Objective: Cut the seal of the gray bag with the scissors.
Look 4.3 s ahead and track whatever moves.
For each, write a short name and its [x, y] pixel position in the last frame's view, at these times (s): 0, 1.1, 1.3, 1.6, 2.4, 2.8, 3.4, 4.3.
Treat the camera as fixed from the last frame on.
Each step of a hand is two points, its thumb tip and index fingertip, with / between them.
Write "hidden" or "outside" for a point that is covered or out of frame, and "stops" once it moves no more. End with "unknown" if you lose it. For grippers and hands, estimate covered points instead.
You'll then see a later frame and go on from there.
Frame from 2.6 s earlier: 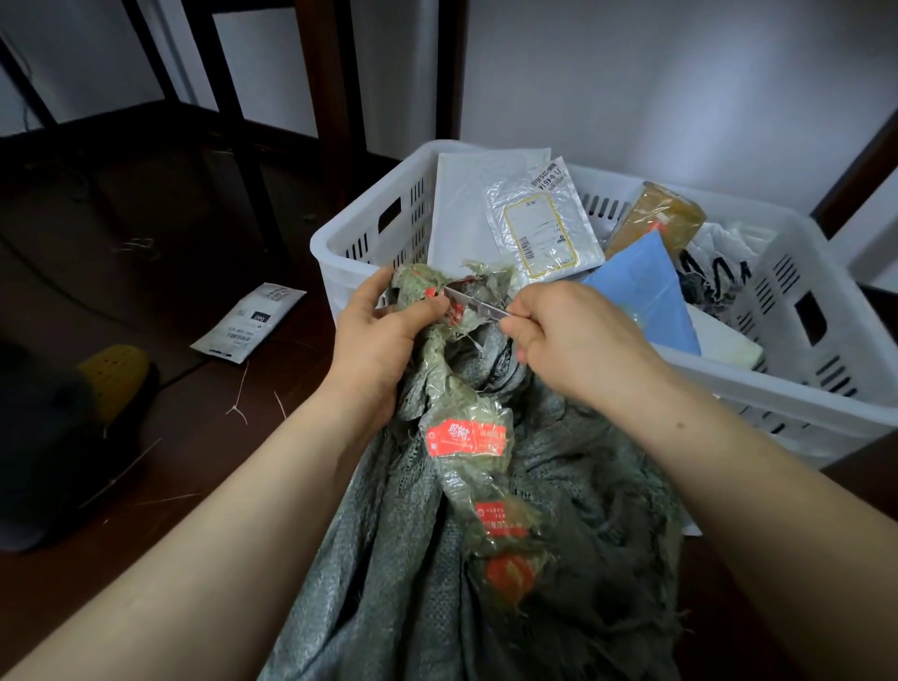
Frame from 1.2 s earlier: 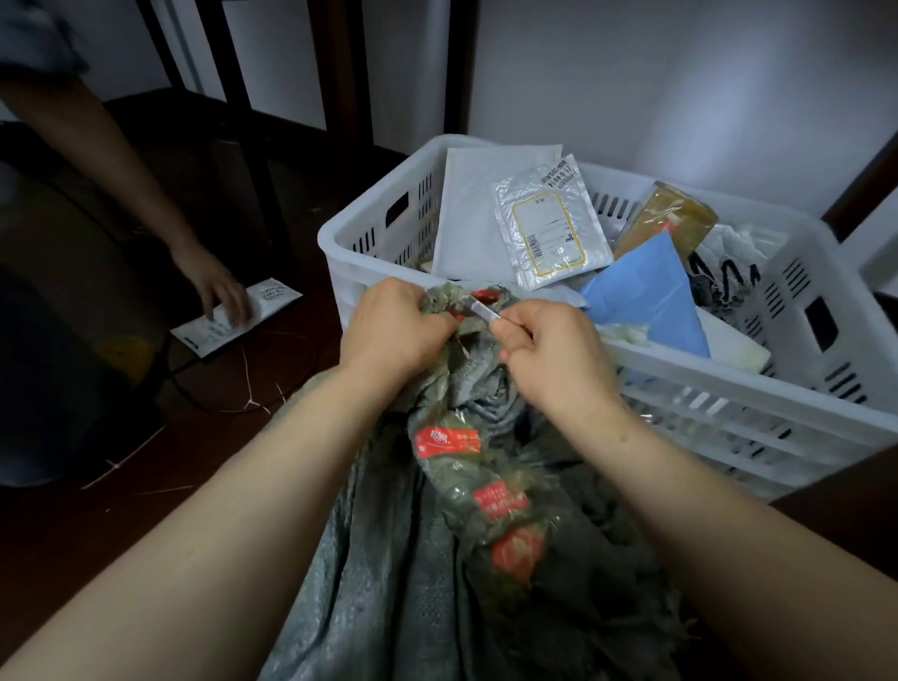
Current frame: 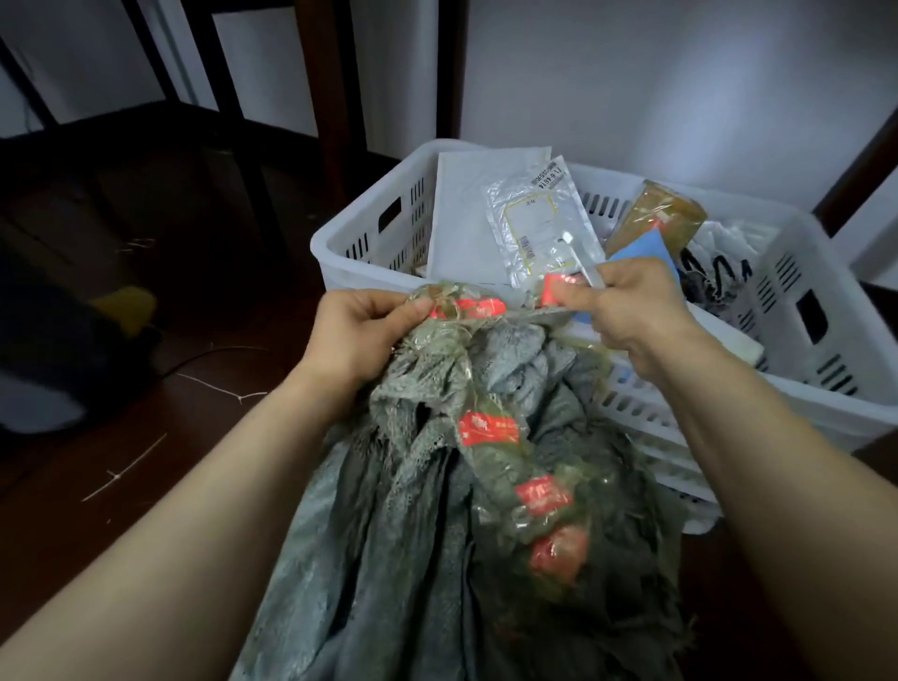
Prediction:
small silver knife: [586, 267] [545, 332] [535, 348] [520, 292] [492, 326] [490, 316] [553, 208] [569, 258]
left hand: [428, 303]/[433, 313] [447, 318]/[443, 312] [435, 299]/[437, 312] [426, 282]/[427, 307] [437, 275]/[440, 298] [450, 286]/[455, 288] [450, 329]/[437, 335] [468, 354]/[434, 280]
right hand: [540, 278]/[569, 300] [578, 209]/[556, 240] [491, 308]/[501, 323] [507, 306]/[515, 325] [487, 337]/[510, 375] [485, 328]/[502, 352] [516, 228]/[532, 246] [538, 279]/[555, 277]

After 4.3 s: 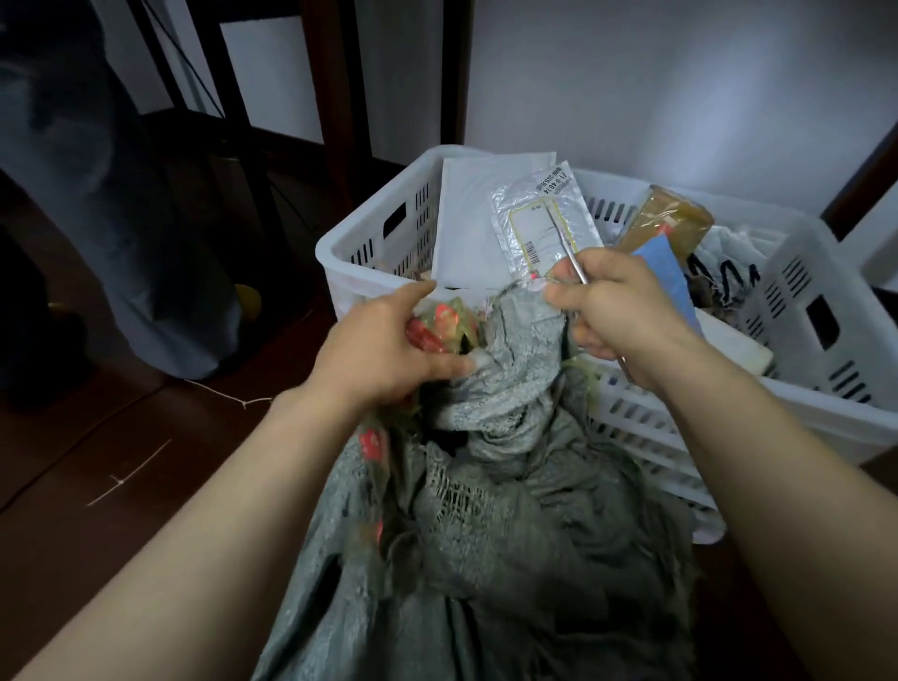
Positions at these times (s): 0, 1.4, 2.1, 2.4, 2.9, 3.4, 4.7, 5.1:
gray woven bag: [477, 520] [472, 527] [469, 524] [469, 523] [470, 525] [476, 539] [462, 520] [461, 525]
small silver knife: [575, 264] [574, 269] [540, 378] [472, 328] [467, 336] [483, 253] [571, 273] [574, 283]
left hand: [473, 361]/[439, 286] [453, 342]/[457, 333] [436, 336]/[417, 324] [438, 338]/[416, 328] [440, 336]/[415, 331] [459, 368]/[448, 354] [382, 289]/[384, 319] [398, 265]/[381, 323]
right hand: [544, 285]/[561, 283] [512, 312]/[520, 303] [492, 350]/[484, 366] [475, 318]/[479, 354] [474, 340]/[489, 371] [488, 263]/[492, 286] [538, 295]/[545, 302] [540, 304]/[547, 315]

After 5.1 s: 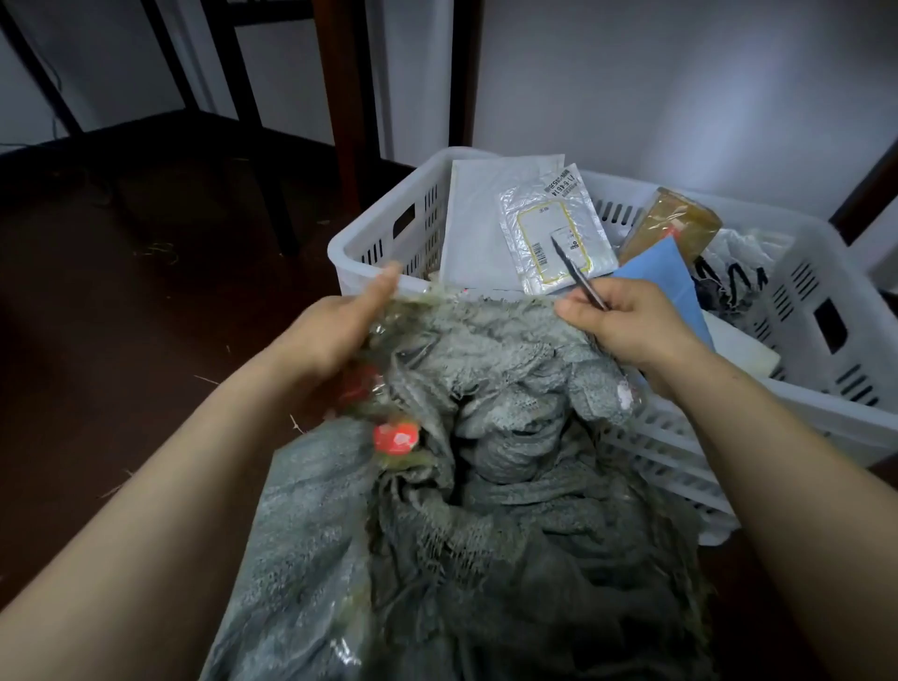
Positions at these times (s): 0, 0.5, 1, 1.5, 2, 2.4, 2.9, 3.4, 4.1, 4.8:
gray woven bag: [470, 520] [479, 542] [461, 544] [420, 552] [384, 611] [370, 585] [382, 572] [393, 586] [372, 592] [370, 593]
small silver knife: [584, 284] [554, 290] [578, 254] [456, 369] [434, 360] [343, 401] [382, 396] [365, 389] [340, 383] [373, 442]
left hand: [412, 264]/[393, 321] [445, 365]/[434, 369] [393, 391]/[355, 372] [352, 359]/[364, 380] [189, 436]/[233, 458] [309, 459]/[262, 474] [280, 405]/[278, 452] [294, 421]/[277, 459] [248, 440]/[246, 445] [285, 495]/[272, 513]
right hand: [549, 304]/[556, 315] [514, 333]/[521, 316] [530, 296]/[538, 286] [446, 417]/[471, 339] [381, 380]/[422, 384] [282, 408]/[338, 427] [356, 356]/[349, 381] [360, 384]/[347, 393] [287, 418]/[366, 386] [373, 456]/[394, 448]

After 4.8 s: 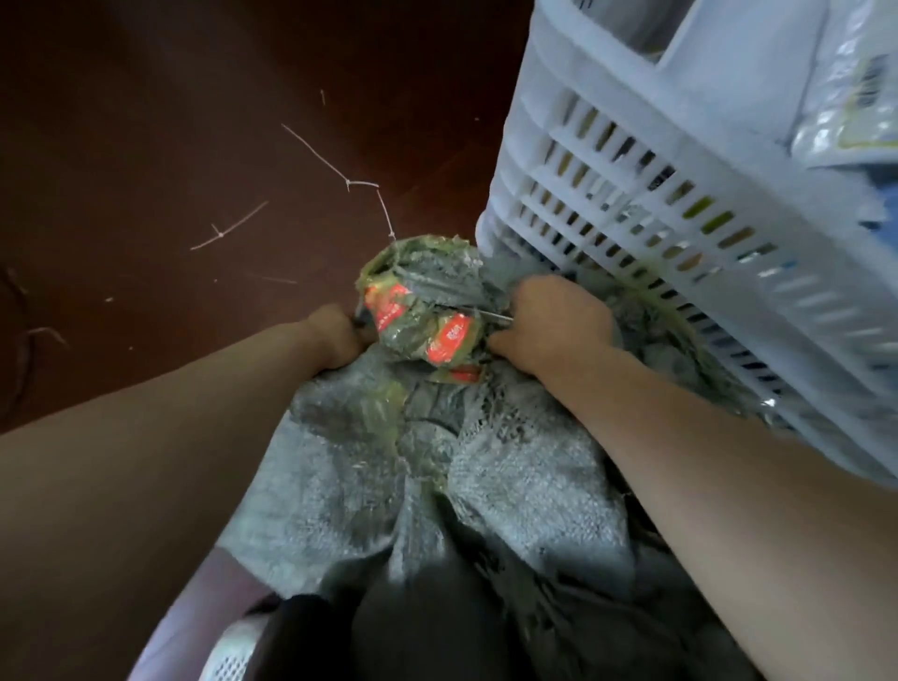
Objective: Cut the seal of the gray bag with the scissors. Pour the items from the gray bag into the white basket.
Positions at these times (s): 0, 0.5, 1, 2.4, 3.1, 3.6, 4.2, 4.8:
gray woven bag: [449, 463] outside hidden hidden hidden hidden hidden outside
small silver knife: [494, 316] hidden hidden hidden hidden hidden outside outside
white plastic basket: [758, 183] [758, 183] [758, 183] [758, 183] [758, 183] [758, 183] outside outside
left hand: [378, 329]/[360, 336] [283, 482]/[269, 558] unknown
right hand: [488, 331]/[518, 333] [593, 581]/[656, 621] unknown

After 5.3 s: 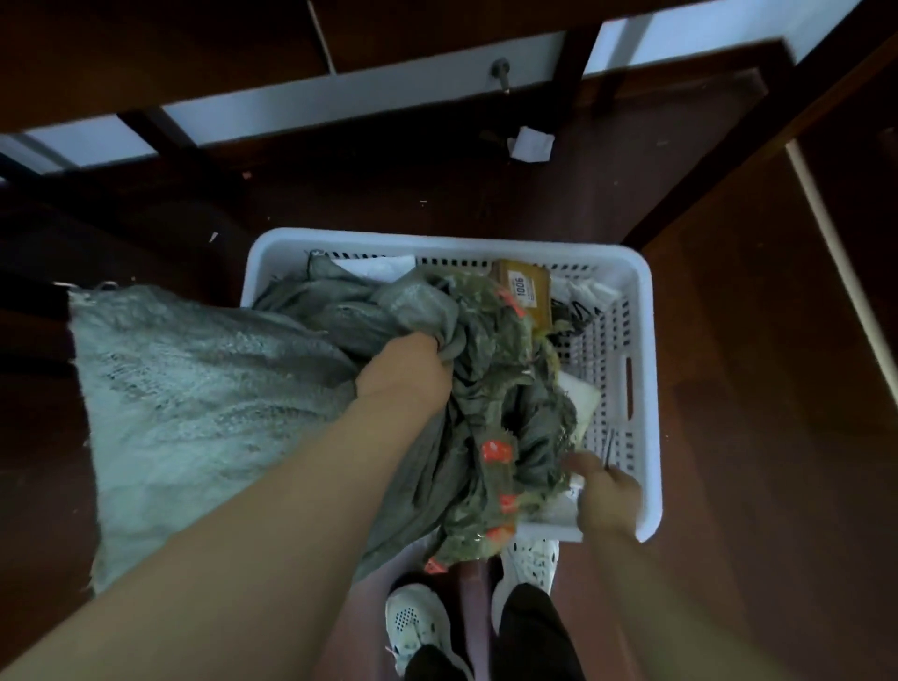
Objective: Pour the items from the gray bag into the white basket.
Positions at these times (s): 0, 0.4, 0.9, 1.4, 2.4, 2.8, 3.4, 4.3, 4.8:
gray woven bag: [316, 400] [339, 448] [322, 437] [147, 522] [292, 494] [408, 470] [400, 413] [390, 405] [282, 439]
small silver knife: [609, 449] [453, 366] [486, 370] [670, 297] [737, 222] [519, 301] [471, 402] [414, 301] [321, 176]
left hand: [442, 355]/[434, 368] [281, 333]/[262, 274] [93, 379]/[121, 393] outside unknown
right hand: [571, 459]/[568, 478] [399, 392]/[454, 371] [444, 397]/[473, 408] [547, 360]/[570, 376] [680, 278]/[713, 323] [508, 384]/[515, 215] [448, 416]/[448, 421] [388, 352]/[380, 353] [242, 234]/[235, 243]

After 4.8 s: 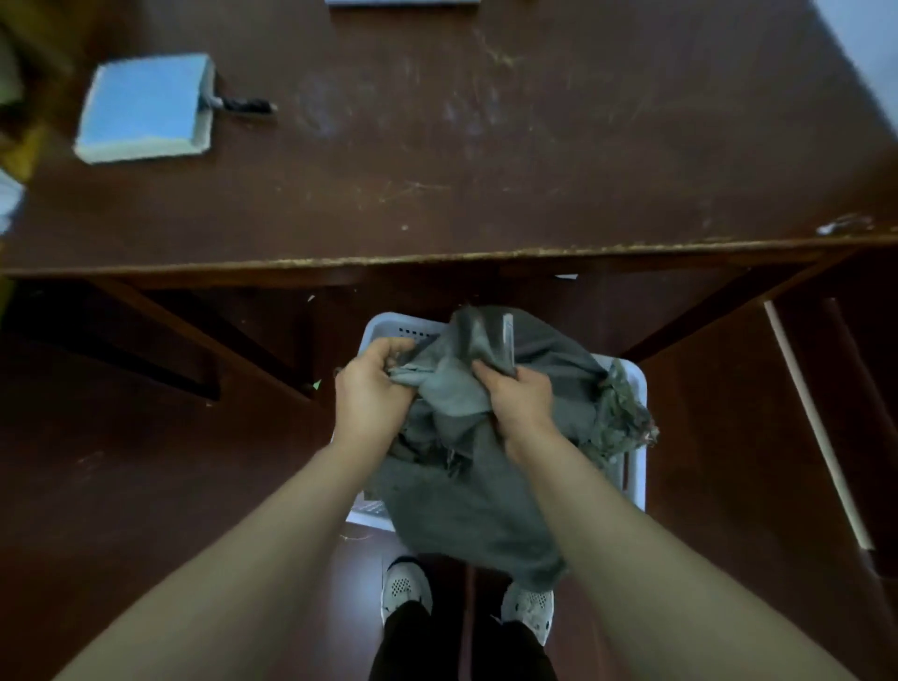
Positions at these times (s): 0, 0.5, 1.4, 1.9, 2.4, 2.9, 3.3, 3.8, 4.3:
gray woven bag: [477, 449] [491, 466] [508, 466] [471, 440] [472, 435] [483, 426] [485, 446] [498, 447] [456, 456]
small silver knife: [508, 344] [605, 223] [536, 368] [536, 416] [555, 426] [601, 305] [706, 276] [786, 243] [543, 161]
left hand: [410, 373]/[413, 342] [438, 298]/[453, 269] [489, 382]/[480, 345] [386, 386]/[347, 423] [342, 381]/[343, 393] [365, 290]/[365, 295] [356, 240]/[355, 247] [347, 165]/[355, 175] [357, 308]/[368, 333]
right hand: [467, 360]/[469, 365] [535, 274]/[536, 273] [490, 436]/[481, 370] [505, 465]/[493, 459] [518, 458]/[517, 450] [533, 327]/[537, 316] [618, 305]/[622, 313] [720, 291]/[744, 329] [476, 251]/[502, 254]

